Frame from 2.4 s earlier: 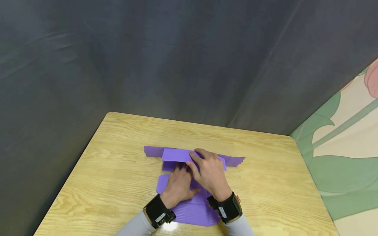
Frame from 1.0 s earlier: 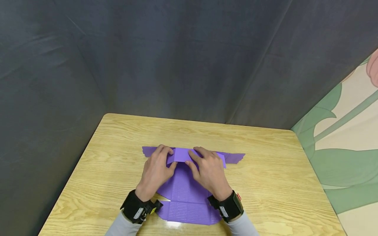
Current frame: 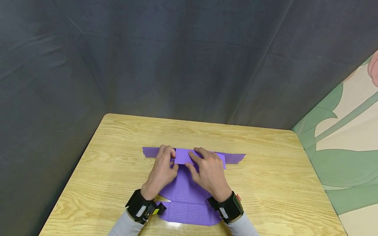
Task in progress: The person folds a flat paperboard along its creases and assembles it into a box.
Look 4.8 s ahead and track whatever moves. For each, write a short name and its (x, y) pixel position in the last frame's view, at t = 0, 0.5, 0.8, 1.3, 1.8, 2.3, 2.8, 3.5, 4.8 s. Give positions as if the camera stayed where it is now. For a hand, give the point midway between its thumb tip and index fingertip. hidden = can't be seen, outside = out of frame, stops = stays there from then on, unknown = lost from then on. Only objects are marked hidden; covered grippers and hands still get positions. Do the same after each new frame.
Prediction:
left hand: (179, 161) (179, 162) (178, 164) (170, 165) (171, 163) (169, 161) (171, 161) (175, 162) (178, 163)

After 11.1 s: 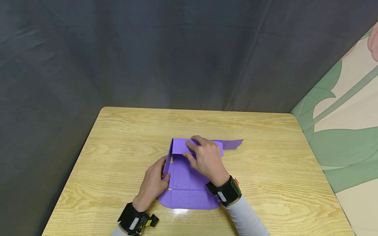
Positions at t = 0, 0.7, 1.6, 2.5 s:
left hand: (174, 165) (175, 166) (182, 161) (182, 149)

